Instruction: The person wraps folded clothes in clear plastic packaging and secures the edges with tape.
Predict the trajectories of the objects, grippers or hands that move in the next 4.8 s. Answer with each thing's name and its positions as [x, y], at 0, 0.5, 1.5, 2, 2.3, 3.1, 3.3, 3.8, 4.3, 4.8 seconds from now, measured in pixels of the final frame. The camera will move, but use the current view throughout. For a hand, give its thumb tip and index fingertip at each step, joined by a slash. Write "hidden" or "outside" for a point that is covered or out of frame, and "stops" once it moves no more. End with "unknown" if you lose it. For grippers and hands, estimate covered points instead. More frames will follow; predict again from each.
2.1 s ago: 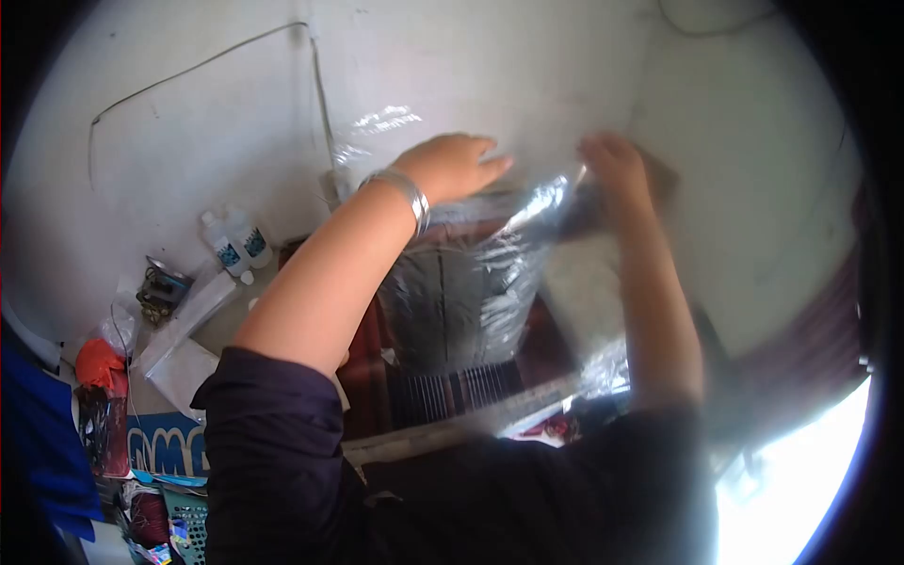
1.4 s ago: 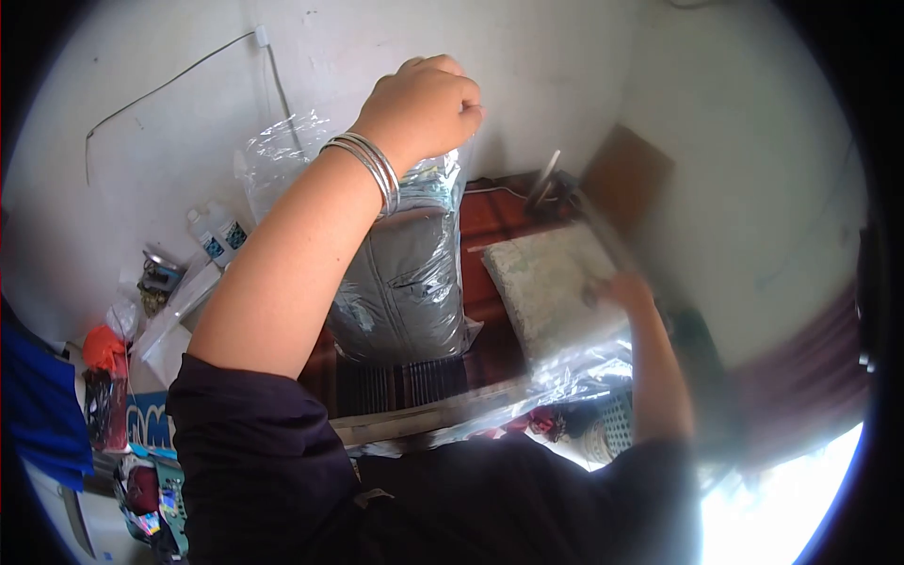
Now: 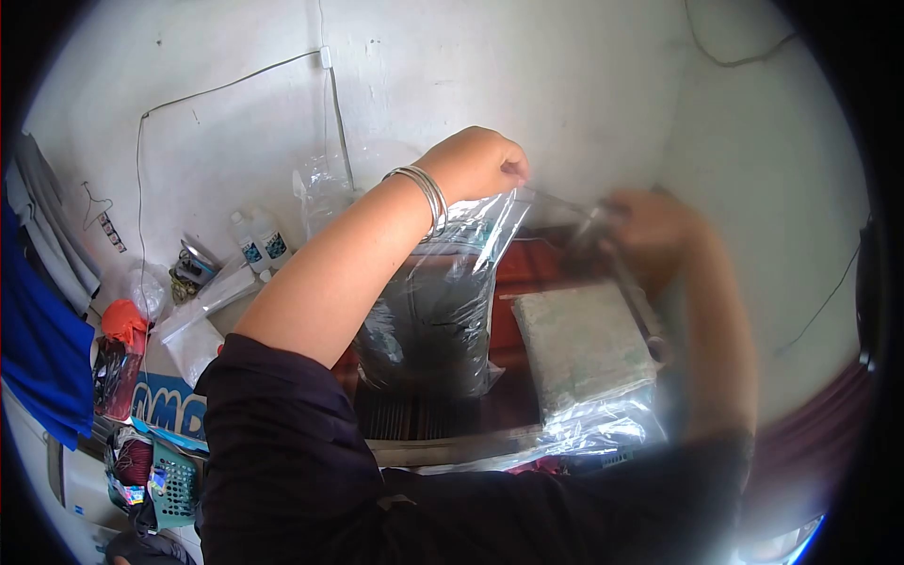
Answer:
clear plastic bag of folded clothes: [428, 308] [425, 306] [428, 307] [424, 304] [424, 307] [423, 304] [420, 302] [413, 303] stops
scissors: [588, 215] [571, 212] [559, 211] [550, 210] [552, 207] [524, 206] [518, 206] [507, 204] [496, 202] [485, 201]
left hand: [517, 182]/[518, 175] [520, 183]/[518, 179] [521, 186]/[519, 183] [507, 183]/[501, 180] [490, 184]/[482, 184] [490, 192]/[486, 191] [485, 192]/[481, 190] [454, 184]/[450, 184] stops
right hand: [605, 248]/[610, 216] [578, 240]/[594, 217] [567, 236]/[584, 214] [567, 229]/[583, 213] [567, 232]/[584, 214] [536, 229]/[546, 210] [537, 227]/[545, 212] [535, 224]/[531, 209] [511, 228]/[517, 204] [495, 221]/[500, 204]

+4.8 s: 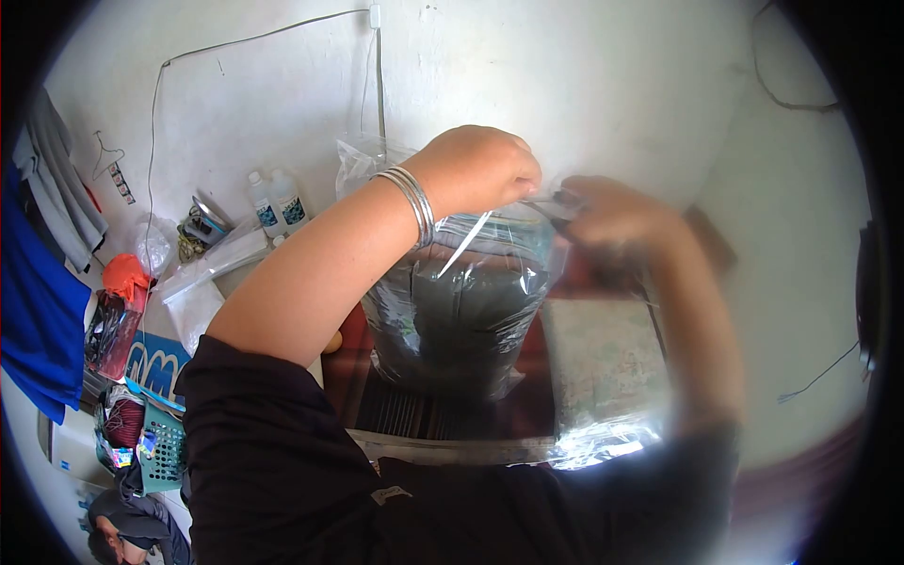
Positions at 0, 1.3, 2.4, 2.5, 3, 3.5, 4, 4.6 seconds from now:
clear plastic bag of folded clothes: [455, 307] [439, 301] [429, 296] [426, 296] [427, 295] [426, 296] [408, 293] [416, 294]
scissors: [551, 206] [517, 199] [483, 195] [477, 195] [463, 194] [457, 199] [442, 198] [451, 198]
left hand: [525, 184]/[521, 183] [473, 174]/[468, 175] [418, 165]/[420, 166] [415, 167]/[416, 168] [415, 170]/[417, 169] [375, 165]/[371, 164] [339, 149]/[338, 144] [354, 150]/[361, 157]
right hand: [563, 233]/[566, 212] [533, 233]/[544, 203] [494, 226]/[514, 201] [491, 226]/[513, 203] [477, 220]/[500, 204] [482, 221]/[505, 207] [468, 230]/[502, 207] [473, 227]/[505, 204]

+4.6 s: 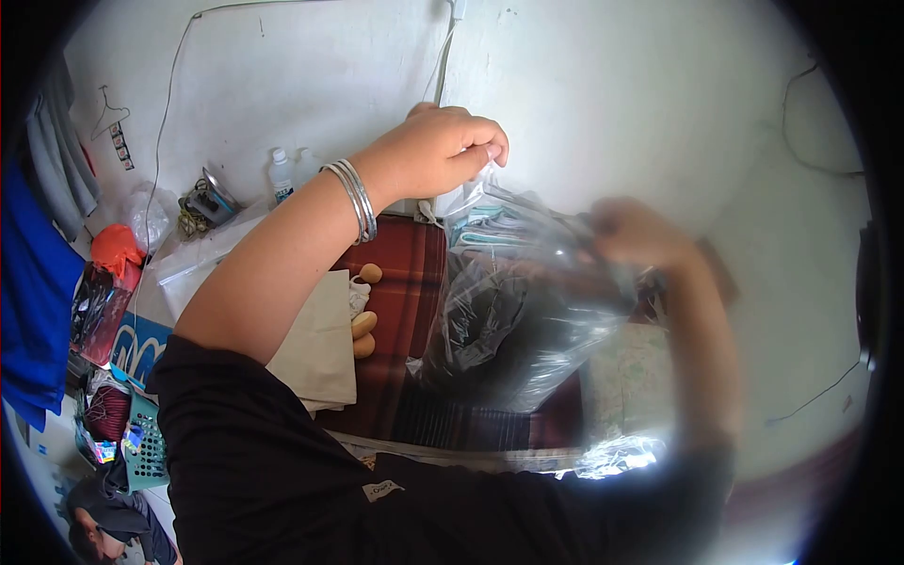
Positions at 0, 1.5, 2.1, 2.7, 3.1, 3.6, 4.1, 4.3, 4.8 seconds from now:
scissors: [557, 222] [544, 207] [532, 213] [517, 211] [509, 209] [490, 199] [652, 384] [573, 404] [557, 376]
thin strip of clear plastic: hidden [466, 281] [462, 263] [468, 265] [485, 283] [546, 256] [252, 351] [286, 398] [377, 510]
left hand: [486, 154]/[487, 163] [520, 187]/[521, 185] [526, 191]/[527, 187] [539, 189]/[540, 185] [542, 188]/[542, 184] [562, 164]/[572, 160] [239, 347]/[242, 332] [288, 405]/[291, 384] [384, 502]/[388, 505]
right hand: [583, 257]/[603, 236] [540, 241]/[570, 223] [525, 236]/[540, 220] [513, 228]/[532, 209] [504, 234]/[511, 200] [503, 228]/[509, 210] [647, 400]/[641, 409] [564, 416]/[570, 429] [547, 404]/[552, 410]

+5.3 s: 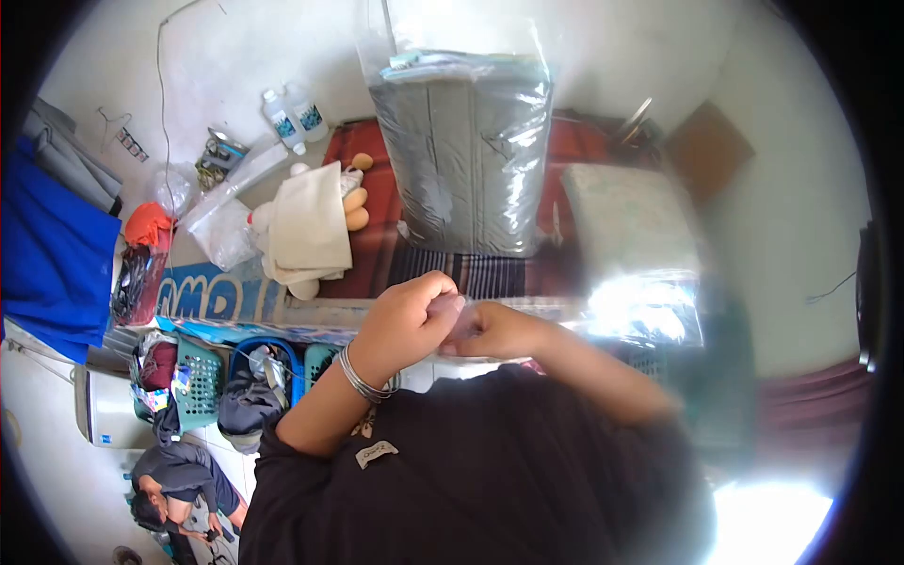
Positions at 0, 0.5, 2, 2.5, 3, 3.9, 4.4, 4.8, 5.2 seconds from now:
clear plastic bag of folded clothes: [466, 155] [466, 155] [466, 155] [466, 155] [466, 155] [466, 155] [474, 142] [464, 129] [426, 130]
thin strip of clear plastic: [460, 319] [348, 336] [503, 329] [560, 295] [554, 306] hidden hidden hidden hidden
left hand: [451, 303]/[447, 305] [257, 273]/[258, 288] [485, 336]/[493, 270] [545, 285]/[538, 245] [534, 298]/[533, 290] [385, 175]/[388, 176] [431, 114]/[443, 139] [427, 118]/[427, 122] [366, 149]/[367, 121]
right hand: [446, 364]/[431, 335] [396, 353]/[409, 369] [490, 336]/[488, 307] [575, 334]/[571, 313] [580, 317]/[572, 307] [714, 249]/[714, 235] [520, 120]/[515, 138] [509, 120]/[523, 126] [481, 160]/[519, 124]

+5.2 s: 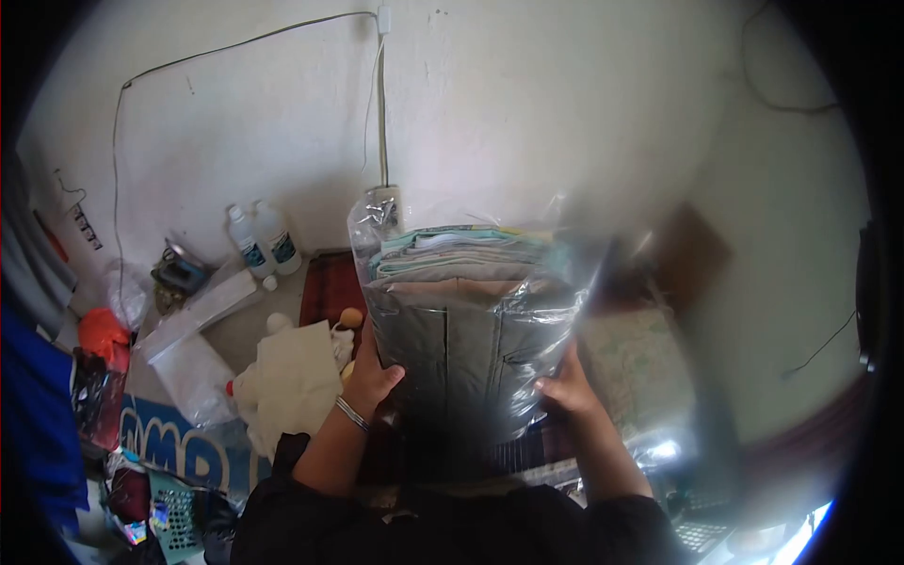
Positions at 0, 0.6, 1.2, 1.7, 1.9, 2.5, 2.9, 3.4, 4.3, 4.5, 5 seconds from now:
clear plastic bag of folded clothes: [469, 339] [476, 372] [480, 403] [478, 402] [478, 406] [487, 401] [491, 393] [490, 400] [501, 421] [508, 426] [506, 390]
left hand: [401, 369]/[381, 303] [411, 392]/[389, 329] [409, 391]/[385, 329] [412, 392]/[382, 331] [413, 393]/[378, 328] [421, 397]/[392, 333] [417, 389]/[389, 331] [418, 396]/[386, 332] [399, 342]/[377, 284] [344, 311]/[353, 310] [350, 337]/[363, 329]
right hand: [537, 382]/[556, 313] [526, 410]/[569, 337] [583, 383]/[567, 389] [549, 413]/[544, 385] [554, 404]/[553, 388] [557, 417]/[555, 407] [543, 413]/[543, 400] [545, 451]/[541, 430] [606, 336]/[591, 280] [632, 305]/[614, 304] unknown

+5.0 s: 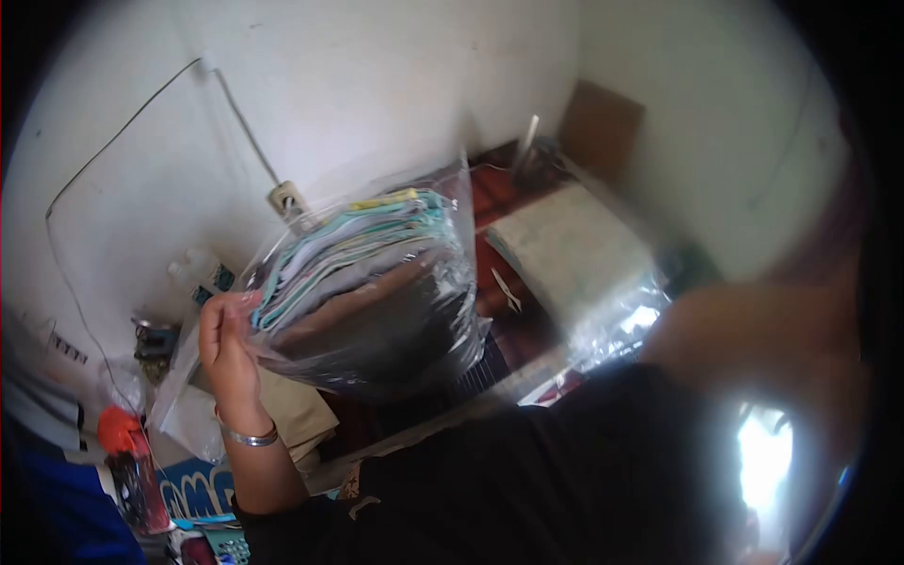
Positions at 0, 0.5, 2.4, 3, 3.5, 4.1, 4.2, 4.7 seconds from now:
clear plastic bag of folded clothes: [374, 304] [377, 303] [399, 312] [337, 326] [307, 362] [311, 368] [305, 364] [350, 355]
left hand: [229, 307]/[240, 298] [230, 312]/[241, 307] [219, 297]/[233, 287] [222, 297]/[234, 285] [203, 299]/[212, 293] [178, 318]/[179, 309] [191, 320]/[187, 303] [319, 283]/[305, 258]

